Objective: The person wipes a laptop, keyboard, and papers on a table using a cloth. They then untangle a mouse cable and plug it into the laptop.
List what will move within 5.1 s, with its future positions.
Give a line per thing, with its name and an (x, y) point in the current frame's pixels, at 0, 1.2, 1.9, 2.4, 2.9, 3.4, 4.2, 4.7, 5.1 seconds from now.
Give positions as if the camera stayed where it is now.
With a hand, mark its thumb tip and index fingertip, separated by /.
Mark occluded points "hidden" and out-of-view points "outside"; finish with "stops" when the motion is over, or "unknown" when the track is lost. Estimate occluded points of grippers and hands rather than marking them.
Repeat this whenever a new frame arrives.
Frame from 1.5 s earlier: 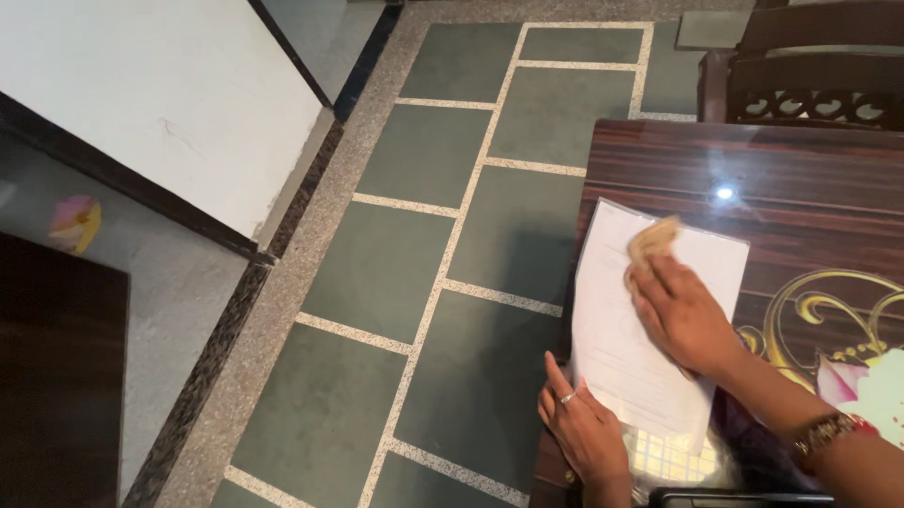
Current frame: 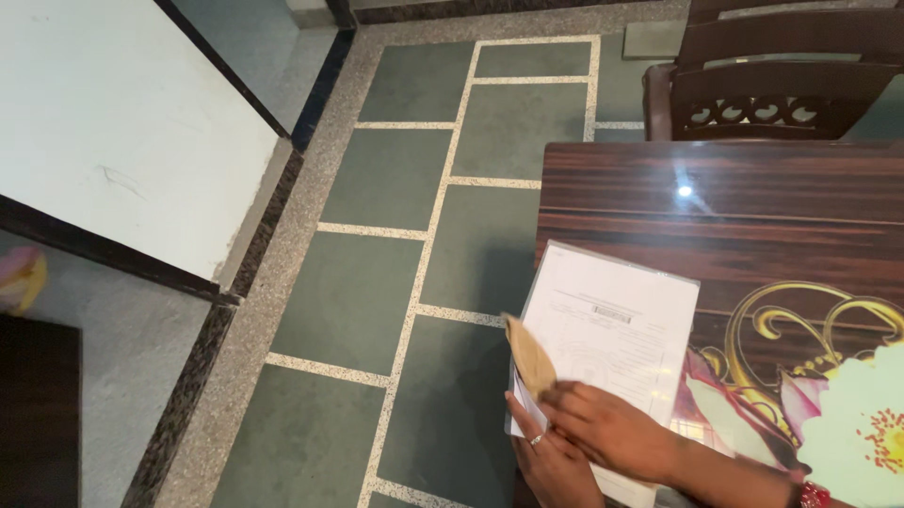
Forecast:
tan cleaning cloth: (531, 361) (730, 308) (785, 328) (850, 299) (695, 282) (623, 386) (651, 339) (593, 335) (617, 287)
papers in clear plastic sleeve: (605, 360) (621, 371) (610, 312) (633, 356) (615, 359) (642, 357) stops
left hand: (554, 427)/(503, 392) (551, 439)/(508, 389) (529, 365)/(508, 341) (601, 429)/(591, 400) (606, 444)/(568, 400) (614, 446)/(572, 399) (609, 448)/(571, 401) stops
right hand: (567, 423)/(541, 394) (715, 308)/(702, 281) (804, 368)/(777, 319) (829, 320)/(847, 279) (705, 334)/(688, 307) (638, 437)/(618, 396) (648, 388)/(657, 337) (607, 374)/(595, 342) (639, 316)/(620, 285)

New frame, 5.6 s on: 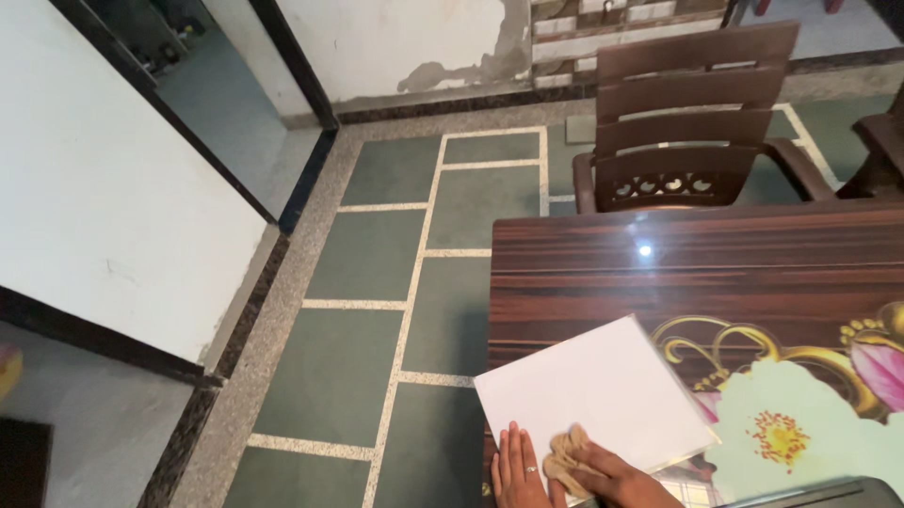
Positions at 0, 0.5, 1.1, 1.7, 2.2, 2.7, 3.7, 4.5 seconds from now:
tan cleaning cloth: (566, 460) (669, 475) (686, 455) (700, 466) outside outside outside hidden
papers in clear plastic sleeve: (593, 409) (603, 408) (601, 398) (574, 366) (600, 422) (568, 400) (548, 384) (532, 424)
left hand: (553, 471)/(519, 432) (540, 418)/(481, 379) (525, 397)/(473, 374) (574, 419)/(579, 401) (608, 493)/(608, 469) (540, 456)/(519, 429) (564, 445)/(526, 398) outside/(503, 444)
right hand: (600, 489)/(578, 466) (669, 482)/(643, 457) (660, 478)/(647, 454) (676, 460)/(660, 445) (659, 445)/(654, 447) (640, 458)/(635, 403) (605, 472)/(603, 428) outside

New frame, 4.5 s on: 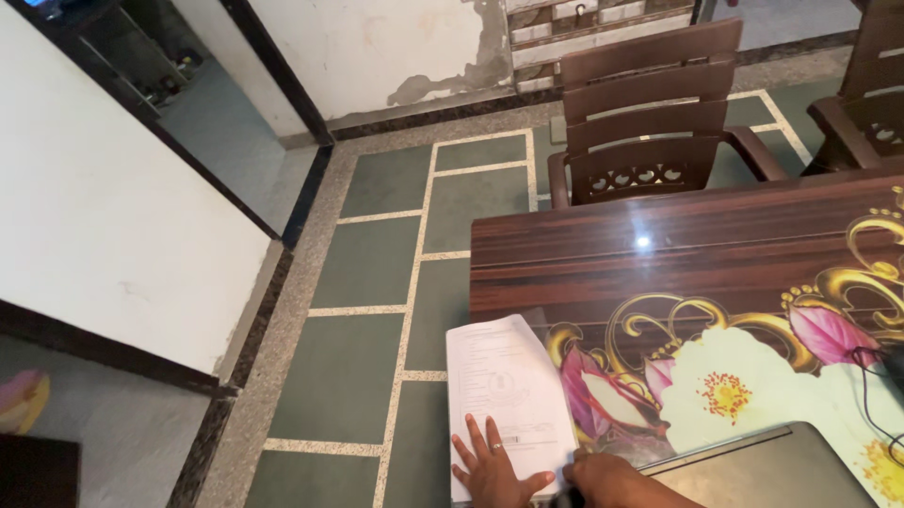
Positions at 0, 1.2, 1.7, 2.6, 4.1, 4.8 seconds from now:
papers in clear plastic sleeve: (508, 402) (488, 443) outside outside outside outside
left hand: (552, 484)/(483, 422) (540, 505)/(490, 446) outside outside outside outside
right hand: (583, 500)/(571, 481) outside/(562, 485) outside outside/(572, 478) outside outside

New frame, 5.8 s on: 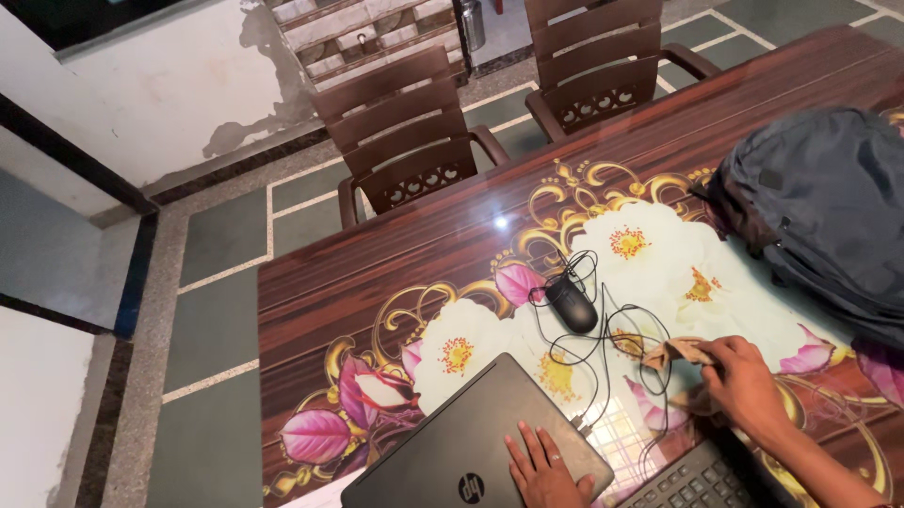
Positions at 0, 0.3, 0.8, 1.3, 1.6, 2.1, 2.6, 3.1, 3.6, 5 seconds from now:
tan cleaning cloth: (681, 353) (724, 351) stops
black wired mouse with cable: (571, 303) (571, 303) (571, 303) (563, 304) (573, 301) (581, 298) (632, 292) (622, 300) (627, 306) (620, 325)
left hand: (592, 479)/(537, 429) (600, 453)/(566, 408) (598, 448)/(568, 407) (599, 434)/(557, 397) (605, 385)/(586, 367) (570, 359)/(565, 348) (507, 298)/(508, 282) (534, 292)/(522, 290) (533, 260)/(531, 242) (498, 244)/(500, 236)
right hand: (703, 369)/(698, 345) (627, 393)/(622, 383) (579, 410)/(581, 425) (600, 353)/(603, 363) (590, 366)/(589, 376) (590, 302)/(587, 309) (579, 241)/(567, 242) (564, 223)/(552, 239) (561, 255)/(544, 248) (574, 329)/(564, 328)

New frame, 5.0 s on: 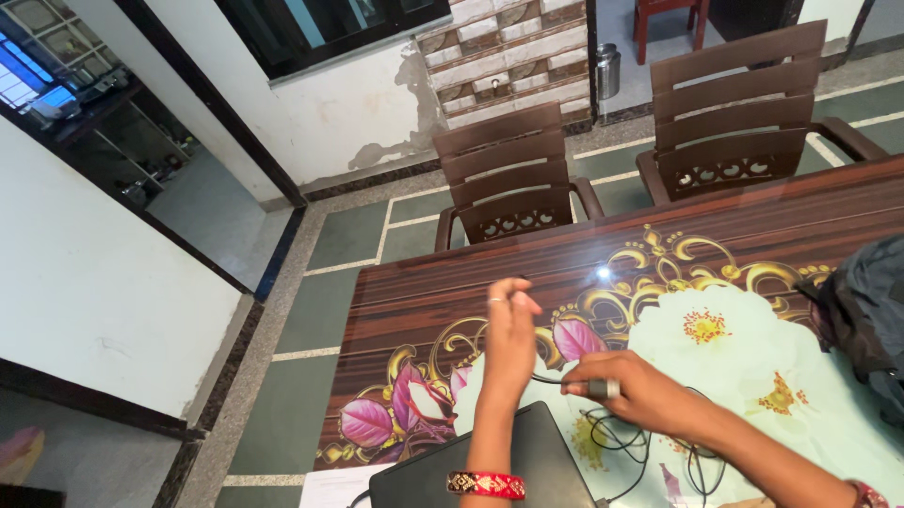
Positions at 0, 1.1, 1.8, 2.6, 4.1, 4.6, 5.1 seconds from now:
black wired mouse with cable: (610, 395) (620, 403) (608, 416) (609, 399) (622, 395) (621, 401) (632, 410)
left hand: (518, 292)/(526, 286) (500, 296)/(517, 293) (473, 294)/(494, 295) (563, 326)/(578, 351) (585, 356)/(575, 360) (490, 308)/(490, 301) (382, 320)/(397, 318)
right hand: (578, 388)/(570, 385) (609, 298)/(597, 317) (557, 363)/(550, 378) (575, 301)/(573, 306) (589, 360)/(595, 348) (593, 346)/(578, 343) (664, 294)/(660, 287)

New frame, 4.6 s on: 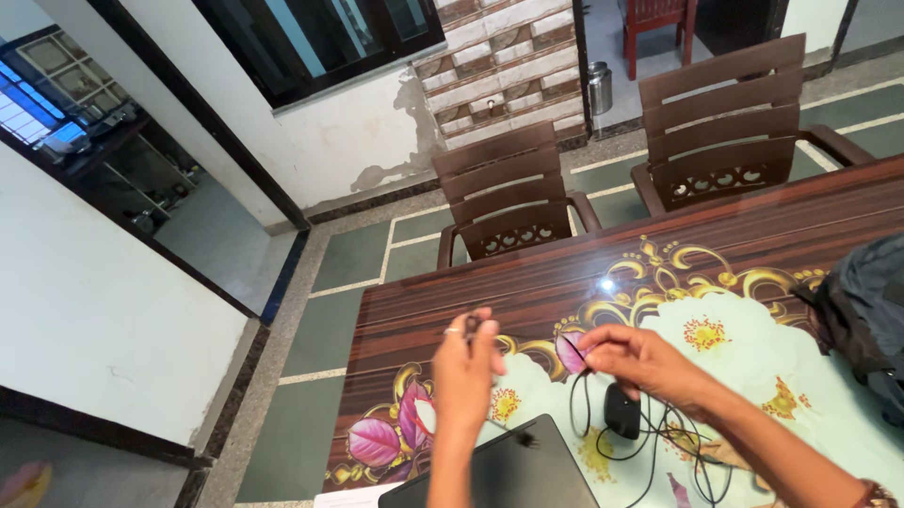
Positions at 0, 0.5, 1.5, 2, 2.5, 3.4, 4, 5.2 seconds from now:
black wired mouse with cable: (621, 411) (634, 419) (628, 432) (631, 422) (634, 419) (635, 420) (633, 414) (619, 418)
left hand: (492, 324)/(492, 317) (388, 339)/(402, 337) (542, 332)/(547, 340) (485, 326)/(503, 349) (575, 372)/(580, 382) (568, 356)/(588, 364) (537, 349)/(551, 362) (533, 329)/(547, 311)
right hand: (593, 358)/(579, 356) (660, 305)/(655, 299) (555, 365)/(539, 343) (583, 413)/(579, 414) (598, 372)/(592, 360) (595, 355)/(592, 349) (609, 357)/(599, 369) (565, 433)/(551, 426)

